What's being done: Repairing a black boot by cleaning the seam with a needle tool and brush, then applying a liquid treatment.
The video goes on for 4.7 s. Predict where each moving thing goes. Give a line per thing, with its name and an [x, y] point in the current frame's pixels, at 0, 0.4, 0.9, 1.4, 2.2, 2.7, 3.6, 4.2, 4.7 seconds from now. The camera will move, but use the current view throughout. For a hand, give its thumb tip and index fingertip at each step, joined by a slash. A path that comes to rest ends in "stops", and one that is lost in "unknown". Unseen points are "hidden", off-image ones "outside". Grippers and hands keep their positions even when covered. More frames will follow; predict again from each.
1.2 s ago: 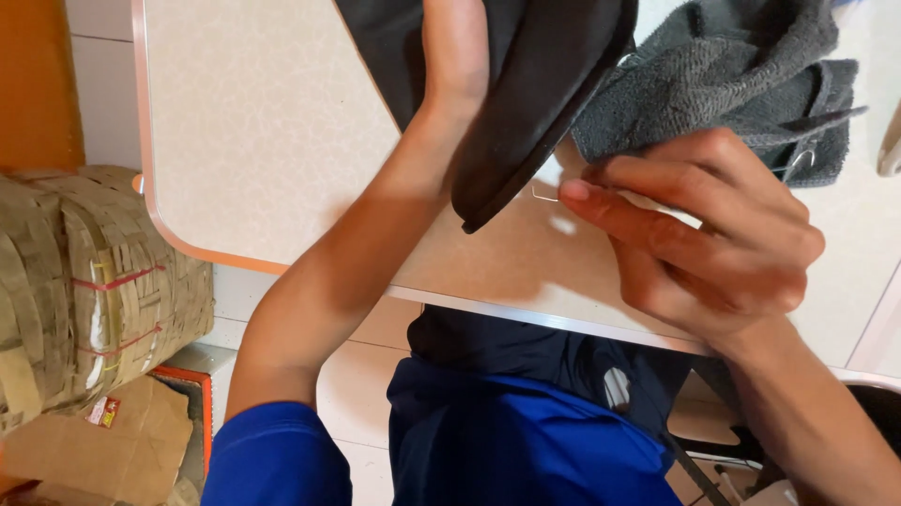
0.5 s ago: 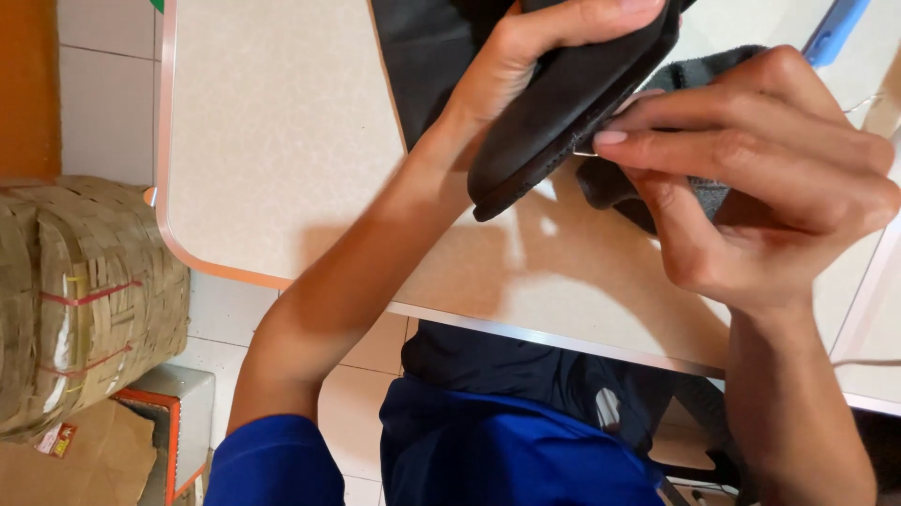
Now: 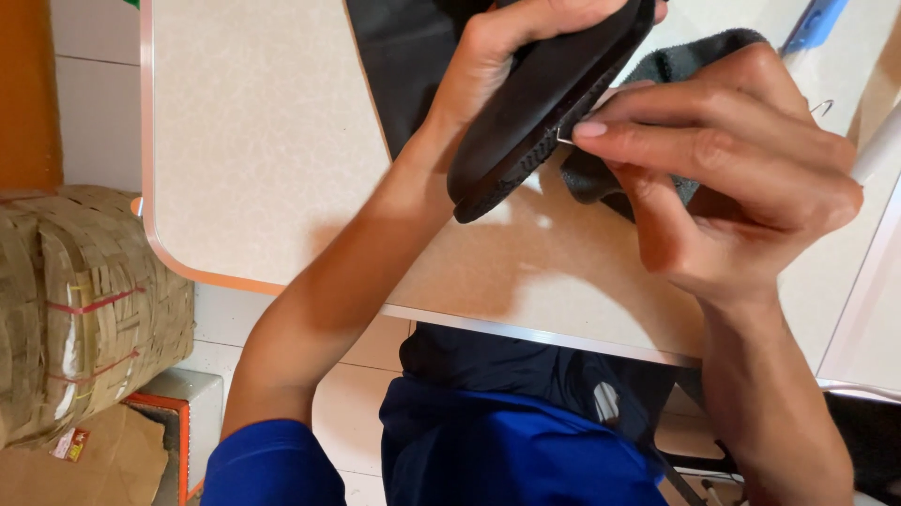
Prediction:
black boot: [507, 77] [506, 80] [502, 80] [497, 62] outside outside outside outside outside
metal needle tool: [697, 129] [685, 132] [676, 134] [706, 97] outside outside outside stops
white pump bottle: [883, 143] [883, 143] [883, 143] [883, 143] [883, 143] [883, 143] outside [621, 220] [625, 211]
left hand: outside/[653, 12] [601, 1]/[651, 10] [599, 1]/[646, 10] outside/[652, 6] outside outside outside outside outside
right hand: [639, 119]/[586, 144] [634, 129]/[575, 142] [608, 122]/[592, 143] [644, 90]/[633, 101] outside outside outside [575, 214]/[629, 165] [578, 204]/[633, 160]

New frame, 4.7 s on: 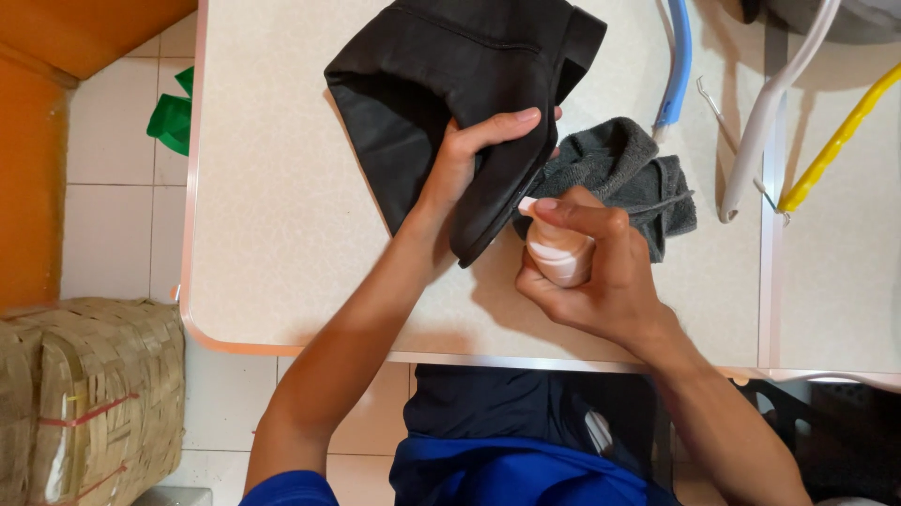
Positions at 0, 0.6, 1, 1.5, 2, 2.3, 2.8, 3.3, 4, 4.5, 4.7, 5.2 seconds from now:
black boot: [465, 96] [464, 95] [465, 86] [464, 83] [454, 98] [456, 100] [452, 112] [456, 115] stops
white pump bottle: [558, 247] [623, 228] outside [808, 198] [808, 198] [808, 198] [808, 198] [808, 198] [808, 198] [808, 198] [808, 198] hidden
yellow brush: [845, 134] [845, 134] [845, 134] [845, 134] [784, 119] [623, 178] [599, 177] [605, 166] [597, 176] [636, 124] [633, 144] [632, 149]
left hand: [539, 113]/[553, 112] [542, 118]/[556, 112] [519, 110]/[556, 98] [516, 103]/[547, 97] [527, 124]/[563, 115] [526, 126]/[563, 113] [522, 129]/[565, 110] [522, 125]/[561, 109] [517, 123]/[556, 111] [528, 130]/[561, 110] stops
right hand: [529, 250]/[555, 212] [586, 226]/[650, 175] outside [827, 120]/[886, 110] [784, 155]/[751, 120] [574, 190]/[580, 194] [547, 187]/[557, 202] [545, 176]/[563, 192] [547, 181]/[555, 200] [529, 176]/[559, 166] [541, 178]/[527, 175] [525, 185]/[509, 193]

